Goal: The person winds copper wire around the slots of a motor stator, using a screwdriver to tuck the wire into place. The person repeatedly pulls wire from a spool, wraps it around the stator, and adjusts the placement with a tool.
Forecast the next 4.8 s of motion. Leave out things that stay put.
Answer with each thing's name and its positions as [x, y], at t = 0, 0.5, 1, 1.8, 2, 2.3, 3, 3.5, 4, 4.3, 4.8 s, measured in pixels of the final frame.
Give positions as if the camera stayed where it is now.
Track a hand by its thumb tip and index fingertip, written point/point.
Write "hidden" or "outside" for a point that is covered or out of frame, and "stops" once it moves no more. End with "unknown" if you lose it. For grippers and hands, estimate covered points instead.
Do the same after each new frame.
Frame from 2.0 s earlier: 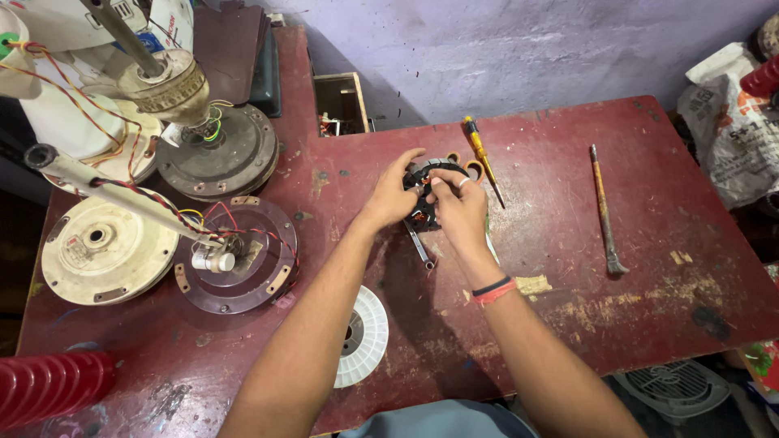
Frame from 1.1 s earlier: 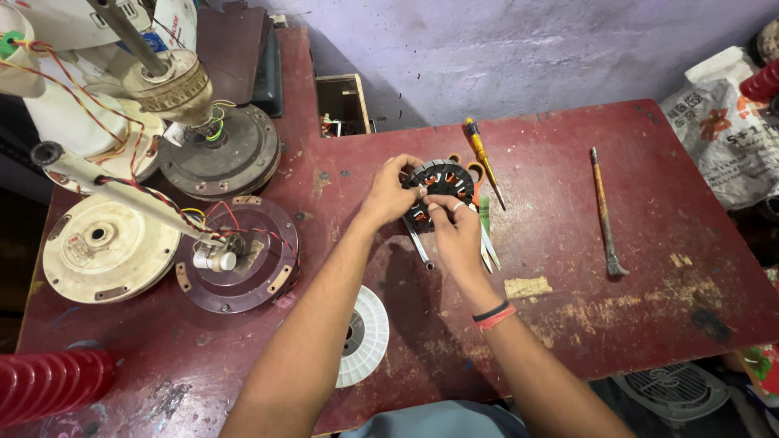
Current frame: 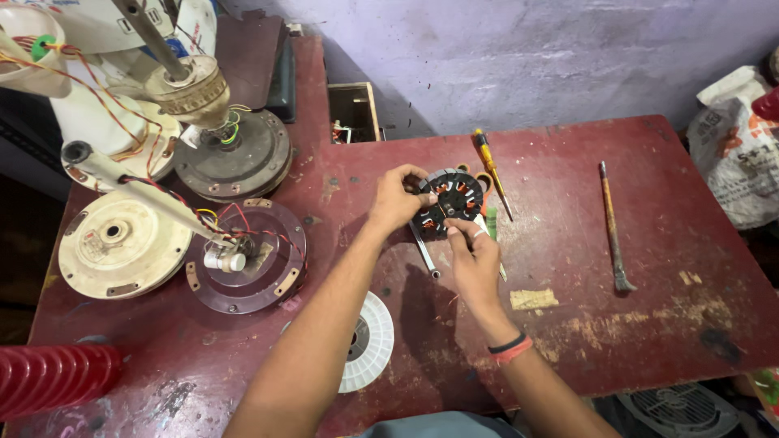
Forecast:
thin copper wire strand: [442, 213] [445, 270] [446, 214] [450, 249] [454, 281] [452, 302] [449, 288] [453, 233] [435, 222] [443, 203] [434, 194]
left hand: [433, 199]/[426, 181] [431, 199]/[428, 181] [436, 188]/[436, 169] [437, 189]/[435, 171] [437, 188]/[435, 171] [438, 190]/[433, 171] [436, 192]/[433, 173] [420, 191]/[430, 172] [420, 194]/[433, 171] [420, 193]/[432, 173] [414, 188]/[426, 170]
right hand: [453, 231]/[446, 224] [453, 286]/[444, 283] [452, 204]/[449, 202] [463, 254]/[455, 261] [470, 311]/[456, 307] [465, 348]/[454, 349] [460, 307]/[450, 309] [455, 244]/[448, 240] [441, 237]/[434, 231] [446, 212]/[444, 207] [439, 201]/[435, 191]

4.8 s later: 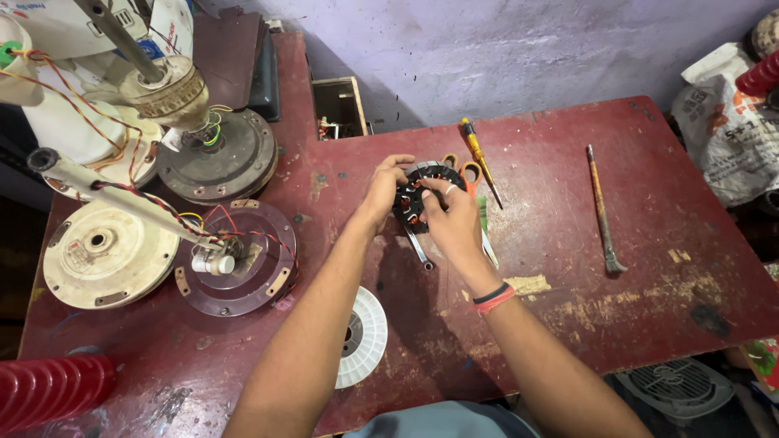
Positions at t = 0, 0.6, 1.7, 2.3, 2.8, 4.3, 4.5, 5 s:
thin copper wire strand: [421, 185] [409, 171] [436, 235] [425, 193] [443, 278] [440, 246] [446, 285] [449, 298]
left hand: [401, 180]/[413, 161] [396, 169]/[408, 157] [421, 179]/[420, 166] [422, 182]/[417, 167] [420, 182]/[414, 167] [428, 181]/[419, 167] [427, 182]/[418, 168] [423, 176]/[408, 185]
right hand: [427, 192]/[423, 182] [414, 171]/[409, 179] [453, 237]/[435, 249] [430, 193]/[431, 197] [459, 301]/[450, 312] [450, 254]/[441, 263] [465, 314]/[449, 321] [477, 343]/[466, 342]

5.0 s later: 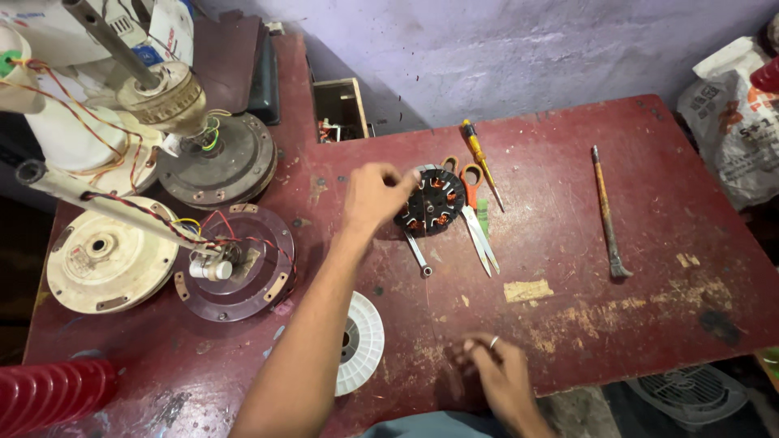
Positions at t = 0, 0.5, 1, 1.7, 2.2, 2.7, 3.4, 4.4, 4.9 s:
thin copper wire strand: [446, 298] [451, 230] [440, 217] [377, 259] [413, 237] [469, 251] [420, 193] [460, 294] [471, 325]
left hand: [417, 175]/[402, 185] [426, 190]/[428, 202] [406, 163]/[420, 174] [368, 189]/[384, 193] [394, 224]/[408, 234] [458, 258]/[461, 257] [415, 183]/[410, 167] stops
right hand: [474, 345]/[463, 343] [486, 253]/[486, 253] [484, 252]/[484, 254] [484, 253]/[485, 254] [485, 253]/[484, 257] [494, 240]/[486, 240] [421, 186]/[420, 194] [485, 330]/[483, 347] [521, 403]/[508, 410]

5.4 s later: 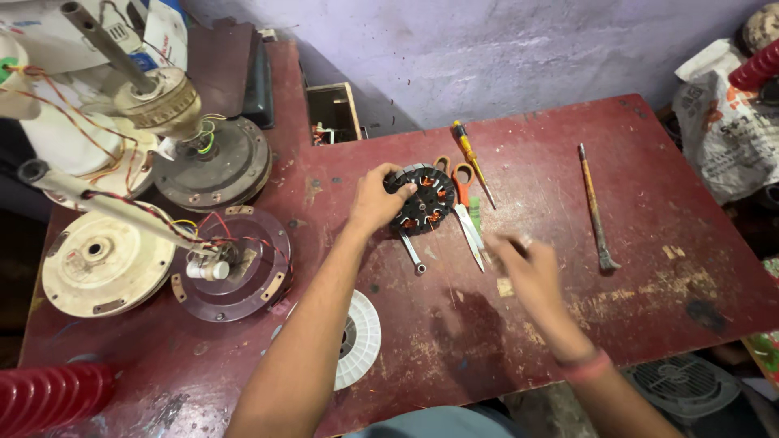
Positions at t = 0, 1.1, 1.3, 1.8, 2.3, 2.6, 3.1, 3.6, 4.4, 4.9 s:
black motor stator with copper coils: [421, 198] [413, 193] [419, 195] [443, 202] [443, 202] [443, 202] [443, 202] [443, 202] [443, 202] [425, 200]
white plastic wire spool: [346, 337] [346, 337] [346, 337] [346, 337] [341, 300] [394, 309] [393, 227] [425, 266] [344, 273] [344, 284]
thin copper wire strand: [472, 237] [453, 317] [459, 323] [419, 341] [360, 370] [401, 269] [372, 287] [409, 204] [383, 246] hidden
left hand: [412, 187]/[400, 176] [405, 186]/[395, 174] [410, 186]/[397, 169] [373, 319]/[360, 282] [348, 319]/[338, 257] [358, 312]/[367, 255] [360, 249]/[336, 192] [341, 299]/[337, 213] [380, 270]/[364, 242] [398, 287]/[347, 240]
right hand: [492, 240]/[487, 242] [502, 379]/[490, 386] [511, 374]/[497, 374] [445, 346]/[440, 335] [364, 399]/[363, 391] [429, 263]/[418, 257] [384, 321]/[372, 304] [413, 214]/[408, 202] [396, 257]/[385, 246] [422, 191]/[401, 163]

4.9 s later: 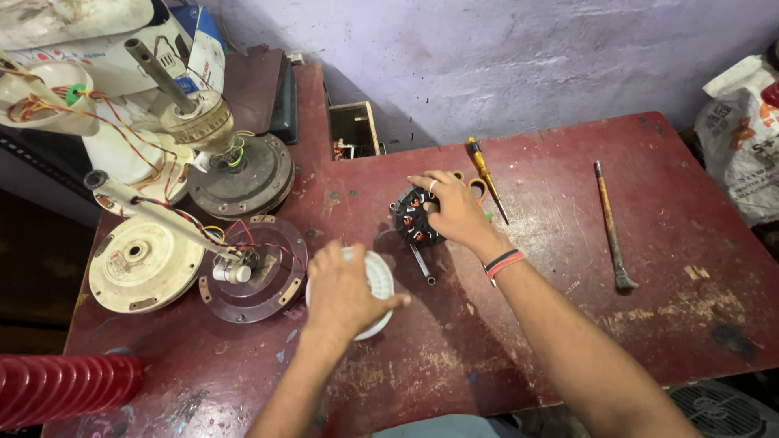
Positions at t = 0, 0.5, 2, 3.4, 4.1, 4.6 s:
black motor stator with copper coils: [426, 214] [419, 216] [410, 216] [411, 213] [420, 210] [423, 207]
white plastic wire spool: [351, 292] [328, 321] stops
thin copper wire strand: hidden hidden [408, 207] [392, 211] [406, 199] [416, 207]
left hand: [404, 299]/[358, 252] [407, 284]/[385, 245] [404, 207]/[404, 203] [384, 204]/[389, 205] [409, 195]/[403, 199] [413, 201]/[416, 182]
right hand: [433, 207]/[413, 179] [431, 207]/[409, 183] [429, 217]/[419, 191] [430, 193]/[427, 178] [445, 187]/[444, 164] [424, 203]/[424, 208]

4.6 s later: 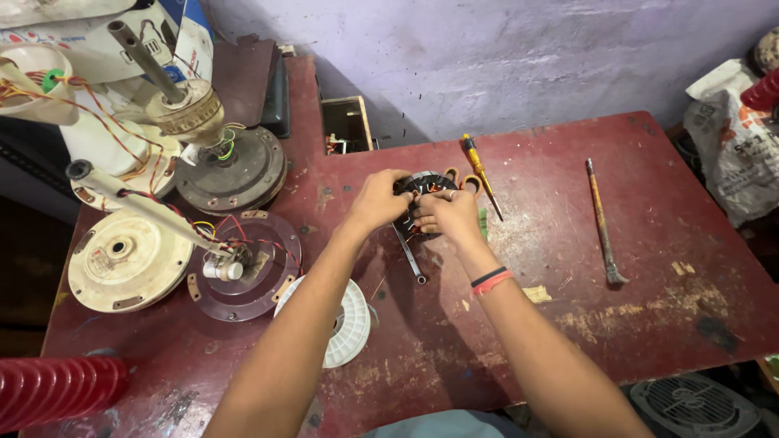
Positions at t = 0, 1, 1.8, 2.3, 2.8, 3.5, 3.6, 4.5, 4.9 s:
black motor stator with copper coils: [425, 200] [419, 199] [420, 205] [420, 200] [419, 205] [428, 210] [428, 212] [425, 214] [434, 213]
thin copper wire strand: [413, 201] [420, 198] [412, 291] [416, 279] [419, 265] [427, 238] [431, 236] [437, 203] [426, 229]
left hand: [409, 195]/[412, 176] [416, 190]/[413, 171] [415, 191]/[413, 171] [413, 189]/[414, 170] [412, 191]/[413, 171] [422, 206]/[435, 186] [424, 211]/[438, 193] [424, 220]/[439, 194] [427, 223]/[429, 206]
right hand: [421, 197]/[420, 202] [423, 198]/[423, 200] [415, 316]/[407, 321] [429, 197]/[421, 200] [424, 271]/[420, 274] [432, 235]/[428, 232] [434, 231]/[431, 224] [441, 201]/[433, 194] [429, 230]/[422, 223]

